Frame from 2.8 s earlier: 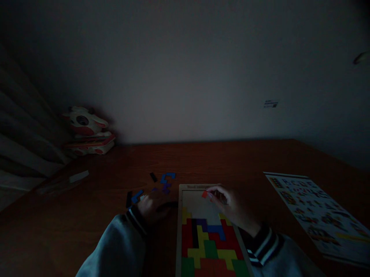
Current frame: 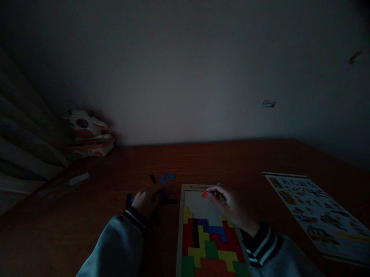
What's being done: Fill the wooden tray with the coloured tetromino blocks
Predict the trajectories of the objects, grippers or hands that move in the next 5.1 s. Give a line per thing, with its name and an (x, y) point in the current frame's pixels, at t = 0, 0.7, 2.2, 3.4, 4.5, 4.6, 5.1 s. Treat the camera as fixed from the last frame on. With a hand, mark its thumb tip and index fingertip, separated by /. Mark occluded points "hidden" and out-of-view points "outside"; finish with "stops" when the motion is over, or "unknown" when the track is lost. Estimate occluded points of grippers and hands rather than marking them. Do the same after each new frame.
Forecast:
orange notched block: (205, 195) (206, 194) (206, 194) (203, 195) (187, 196) (189, 198) (187, 200)
purple angled block: (159, 196) (161, 196) (196, 206) (192, 213) stops
left hand: (159, 194)/(165, 187) (161, 196)/(165, 186) (193, 203)/(197, 202) (187, 207)/(194, 199) (184, 210)/(194, 199) (184, 213)/(194, 200) (183, 209)/(191, 200)

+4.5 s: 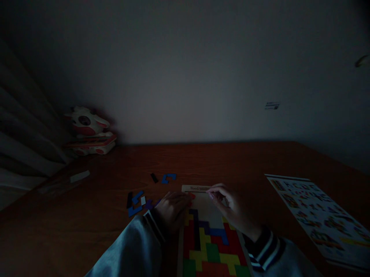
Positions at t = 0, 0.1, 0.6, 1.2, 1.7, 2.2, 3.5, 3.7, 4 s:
black bar block: (159, 219) (159, 219) (159, 219) (159, 219) (159, 219) (160, 222) (160, 241) (160, 244) (160, 244)
blue U-shaped block: (169, 177) (169, 177) (169, 177) (169, 177) (169, 177) (172, 178) (179, 186) stops
left hand: (186, 211)/(195, 200) (186, 213)/(196, 201) (184, 210)/(193, 200) (173, 201)/(181, 197) (157, 197)/(151, 176) (177, 197)/(178, 182) (173, 212)/(173, 183) (165, 222)/(170, 194) (170, 215)/(176, 193)
right hand: (212, 195)/(207, 194) (212, 195)/(208, 195) (212, 195)/(208, 195) (212, 195)/(208, 194) (216, 192)/(211, 189) (224, 191)/(214, 188) stops

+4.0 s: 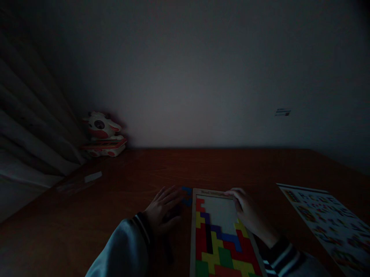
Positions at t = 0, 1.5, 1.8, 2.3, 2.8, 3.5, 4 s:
wooden puzzle tray: (223, 239) (246, 234) (240, 235) (222, 240) stops
blue U-shaped block: (187, 192) (187, 192) (185, 192) (182, 190) (173, 191) (159, 194) (159, 194)
left hand: (178, 219)/(184, 198) (200, 243)/(208, 223) (184, 226)/(190, 203) (176, 213)/(180, 196) (180, 205)/(183, 197) (180, 203)/(184, 198) (191, 208)/(193, 204)
right hand: (235, 199)/(224, 194) (257, 198)/(247, 192) (254, 203)/(239, 194) (233, 205)/(217, 193) (231, 200)/(220, 191) (224, 210)/(221, 191) (218, 210)/(213, 203)

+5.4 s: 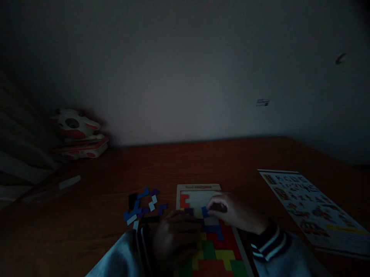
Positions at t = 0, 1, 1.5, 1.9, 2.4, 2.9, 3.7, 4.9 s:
blue stepped block: (206, 212) (205, 213) (209, 222) stops
black bar block: (135, 199) (135, 199) (135, 199) (135, 199) hidden hidden (132, 193) (145, 190)
black bar block: (131, 202) (131, 202) (131, 202) (131, 202) hidden hidden (128, 194) (141, 192)
left hand: (201, 250)/(203, 243) (201, 253)/(204, 243) (200, 253)/(204, 242) (199, 251)/(204, 241) (147, 216)/(148, 195) (135, 208)/(144, 198) (133, 200)/(137, 195) (147, 198)/(146, 186)
right hand: (209, 212)/(208, 211) (211, 216)/(210, 211) (212, 223)/(211, 219) (206, 207)/(211, 213) (208, 199)/(210, 206) (208, 200)/(210, 206) (208, 201)/(210, 207) (211, 188)/(209, 189)

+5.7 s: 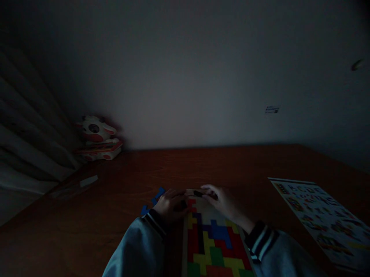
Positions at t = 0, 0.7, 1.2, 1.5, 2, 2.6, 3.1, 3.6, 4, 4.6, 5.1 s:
black bar block: (198, 194) (200, 197) (200, 202) (214, 186) (212, 198) (209, 198) (206, 198) stops
black bar block: (181, 205) (191, 197) stops
blue angled block: hidden hidden hidden hidden hidden hidden hidden hidden (147, 209) (153, 206) (158, 204)
left hand: (189, 208)/(190, 199) (187, 209)/(193, 204) (200, 214)/(198, 194) (200, 215)/(199, 199) (199, 217)/(198, 203) (187, 204)/(190, 197) (144, 207)/(152, 202) (149, 211)/(154, 206) (153, 210)/(155, 203) (155, 207)/(159, 201) (160, 206)/(164, 202)
right hand: (203, 195)/(200, 192) (202, 206)/(197, 202) (198, 204)/(194, 199) (217, 190)/(215, 189) (215, 204)/(210, 202) (213, 201)/(207, 191) (216, 199)/(209, 194) stops

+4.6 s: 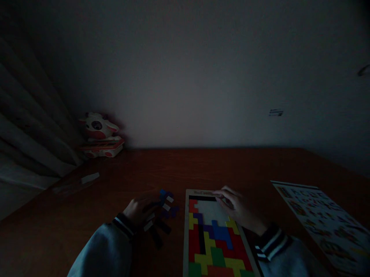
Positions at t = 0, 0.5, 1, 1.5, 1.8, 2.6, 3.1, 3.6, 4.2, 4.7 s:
blue angled block: (155, 205) (160, 203) (206, 205) (217, 196) (217, 195) (216, 194) (216, 196) (220, 203) (213, 195) (219, 191)
blue angled block: hidden hidden (197, 206) (195, 202) (195, 208) (197, 199) (194, 198) (198, 206) hidden hidden
left hand: (157, 206)/(161, 200) (162, 205)/(166, 201) (204, 211)/(205, 203) (196, 204)/(192, 194) (195, 204)/(197, 200) (195, 205)/(199, 199) (194, 204)/(195, 196) (197, 208)/(200, 206) (168, 196)/(171, 190) (154, 247)/(169, 201)
right hand: (218, 199)/(212, 194) (218, 198)/(213, 195) (209, 208)/(205, 205) (217, 198)/(215, 198) (218, 197)/(213, 194) (219, 195)/(215, 187) (219, 196)/(214, 190) (218, 196)/(212, 195) (216, 193)/(214, 194) (221, 187)/(219, 189)

